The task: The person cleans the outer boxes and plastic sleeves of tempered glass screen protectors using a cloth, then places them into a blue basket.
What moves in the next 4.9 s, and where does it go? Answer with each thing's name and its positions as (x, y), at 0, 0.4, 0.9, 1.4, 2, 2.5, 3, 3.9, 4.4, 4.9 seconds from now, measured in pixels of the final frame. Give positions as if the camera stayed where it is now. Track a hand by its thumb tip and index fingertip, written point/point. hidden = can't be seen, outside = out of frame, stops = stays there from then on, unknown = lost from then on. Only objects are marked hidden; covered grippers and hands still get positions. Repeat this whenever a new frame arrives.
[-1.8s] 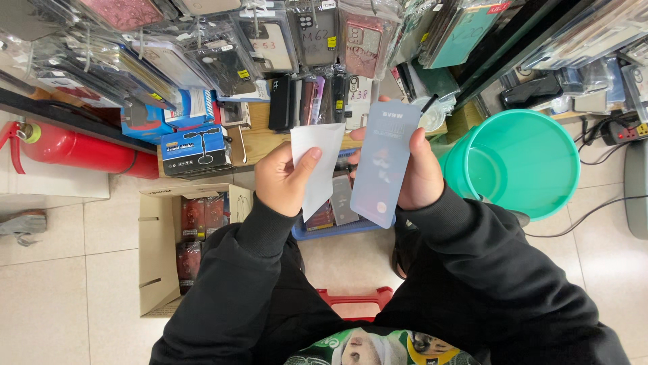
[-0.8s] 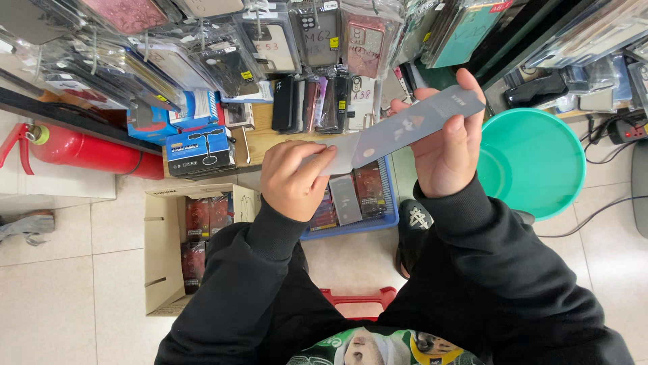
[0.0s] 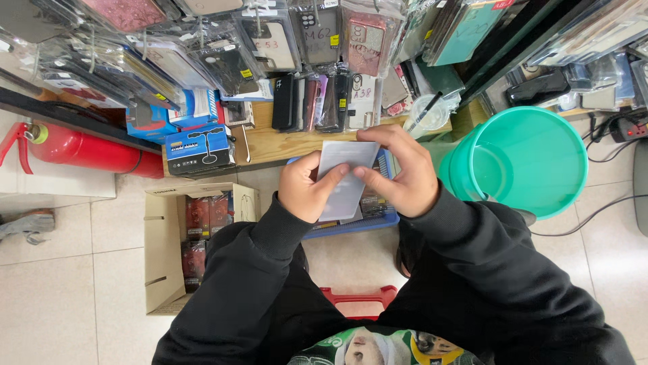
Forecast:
tempered glass screen protector: (344, 178) (332, 176) (316, 171) (356, 186) (347, 157) (302, 144) (319, 136) (315, 194) stops
white translucent sleeve: (344, 178) (332, 176) (316, 171) (357, 186) (348, 156) (302, 142) (319, 135) (315, 193) stops
left hand: (347, 166)/(341, 169) (328, 146)/(324, 158) (264, 132)/(287, 136) (351, 166)/(337, 177) (340, 143)/(332, 139) (268, 121)/(272, 130) (340, 160)/(312, 141) (331, 208)/(311, 204) (332, 207)/(321, 199) (354, 213)/(337, 197)
right hand: (354, 171)/(358, 134) (331, 190)/(335, 165) (320, 221)/(321, 227) (367, 153)/(368, 170) (369, 131)/(369, 142) (331, 185)/(332, 195) (372, 175)/(373, 164) (373, 178)/(369, 160) stops

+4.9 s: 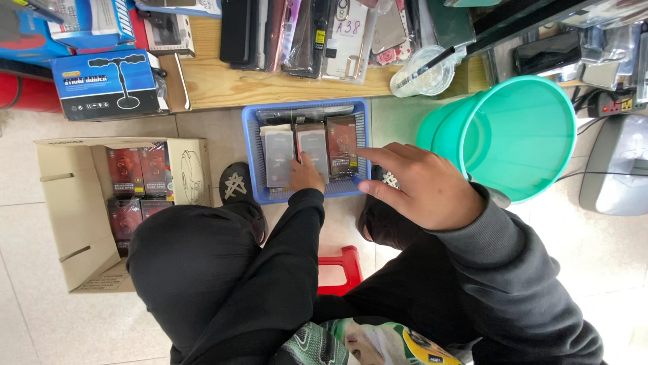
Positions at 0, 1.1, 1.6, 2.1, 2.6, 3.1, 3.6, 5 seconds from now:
Weva tempered glass screen protector: (313, 152) (311, 152) (317, 141) (326, 47) (251, 154) (310, 147) (312, 154) (342, 220)
white translucent sleeve: (313, 151) (311, 151) (317, 140) (325, 38) (253, 145) (308, 162) (309, 188) (340, 211)
left hand: (321, 176)/(302, 156) (310, 172)/(296, 164) (319, 160)/(313, 157) (329, 122)/(308, 99) (140, 150)/(303, 137) (245, 168)/(358, 170) (267, 188)/(362, 184) (310, 188)/(382, 204)
right hand: (365, 184)/(360, 153) (364, 181)/(356, 152) (346, 171)/(345, 142) (339, 164)/(334, 163) (287, 234)/(285, 244) (307, 233)/(294, 216) (397, 179)/(367, 143) (399, 167)/(339, 134)

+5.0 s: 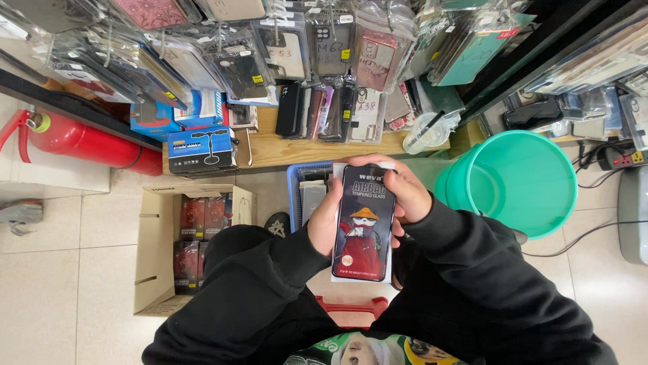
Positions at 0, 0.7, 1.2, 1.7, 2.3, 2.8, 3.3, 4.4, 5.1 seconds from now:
Weva tempered glass screen protector: (363, 222) (345, 203) (314, 179) (344, 206) (328, 191) (339, 202) (351, 219) (340, 199) (288, 162)
white translucent sleeve: (362, 220) (344, 201) (306, 174) (339, 202) (323, 185) (337, 199) (346, 214) (335, 193) (280, 151)
left hand: (339, 186)/(390, 198) (320, 173)/(360, 164) (273, 139)/(335, 143) (303, 164)/(355, 164) (285, 150)/(339, 146) (304, 160)/(335, 157) (337, 173)/(373, 181) (305, 170)/(348, 157) (243, 134)/(294, 119)
right hand: (394, 161)/(357, 152) (363, 215)/(341, 162) (336, 289)/(299, 247) (368, 223)/(337, 179) (341, 272)/(312, 221) (345, 251)/(316, 214) (366, 225)/(342, 178) (373, 197)/(361, 141) (350, 241)/(326, 188)

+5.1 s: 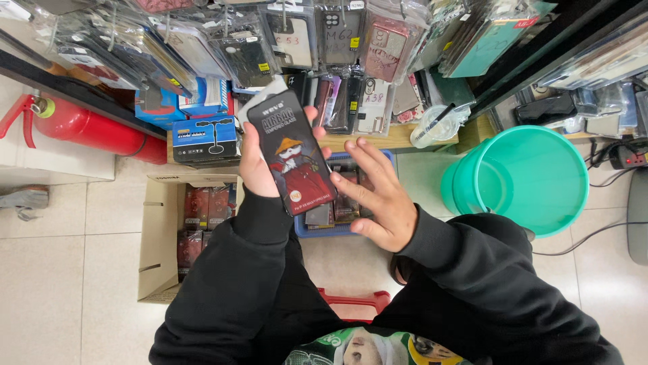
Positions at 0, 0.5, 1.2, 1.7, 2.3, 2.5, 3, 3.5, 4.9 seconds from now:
Weva tempered glass screen protector: (292, 152) (298, 150) (288, 154) (293, 157) (291, 158) (290, 159) (313, 164) (353, 202) (381, 187)
white translucent sleeve: (283, 140) (281, 155) (282, 153) (288, 155) (293, 158) (292, 159) (300, 162) (335, 199) (343, 168)
left hand: (247, 122)/(299, 107) (260, 128)/(299, 112) (239, 127)/(296, 111) (246, 125)/(301, 113) (242, 121)/(296, 104) (243, 125)/(292, 100) (288, 136)/(298, 105) (342, 174)/(362, 134) (350, 170)/(354, 131)
right hand: (354, 234)/(331, 179) (342, 256)/(318, 209) (347, 249)/(327, 204) (351, 252)/(328, 209) (354, 254)/(329, 211) (355, 254)/(330, 210) (346, 273)/(319, 234) (374, 231)/(345, 190) (420, 152)/(386, 117)

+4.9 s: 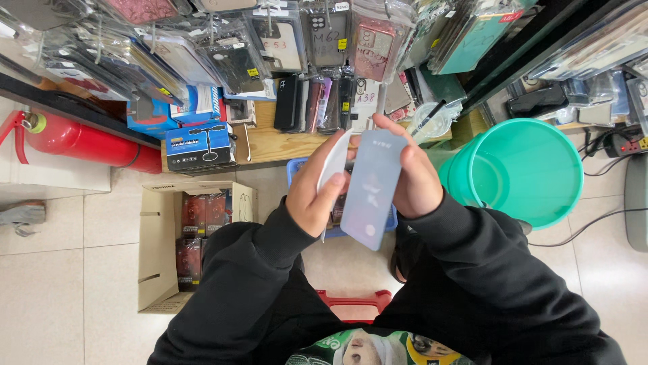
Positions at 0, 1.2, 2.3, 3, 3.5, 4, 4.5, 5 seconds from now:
Weva tempered glass screen protector: (373, 188) (396, 174) (410, 129) (356, 168) (344, 202) (304, 181) (326, 203) (319, 258)
white translucent sleeve: (333, 170) (334, 179) (333, 163) (354, 173) (344, 202) (303, 180) (326, 203) (319, 258)
left hand: (339, 172)/(343, 133) (336, 153)/(327, 168) (329, 156)/(329, 161) (352, 174)/(345, 178) (345, 176)/(340, 178) (261, 130)/(276, 152) (305, 146)/(306, 171) (308, 106)/(295, 100)
right hand: (409, 151)/(374, 118) (440, 125)/(384, 111) (480, 104)/(458, 84) (355, 170)/(360, 146) (348, 176)/(349, 159) (316, 225)/(319, 243) (314, 231)/(325, 240) (338, 271)/(352, 265)

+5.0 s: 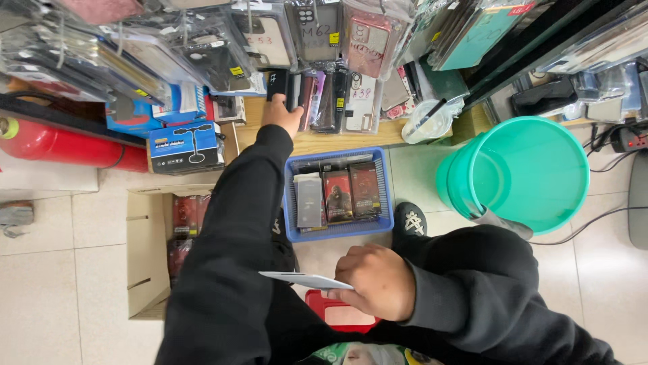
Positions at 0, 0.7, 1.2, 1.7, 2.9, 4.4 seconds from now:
Weva tempered glass screen protector: (307, 280) (344, 217) (346, 218) (350, 216) (353, 217) (347, 220)
white translucent sleeve: (307, 280) (344, 217) (346, 218) (350, 216) (353, 217) (347, 220)
stack of dark phone cases: (305, 99) (325, 102) (332, 100) (360, 100) (366, 97) (396, 94)
left hand: (299, 106)/(284, 99) (332, 133)/(323, 114) (341, 111)/(323, 110) (373, 107)/(335, 95) (373, 90)/(362, 88) (364, 82)/(348, 78)
right hand: (327, 295)/(343, 285) (354, 233)/(353, 215) (355, 235)/(359, 222) (357, 233)/(364, 222) (366, 231)/(372, 230) (364, 233)/(374, 234)

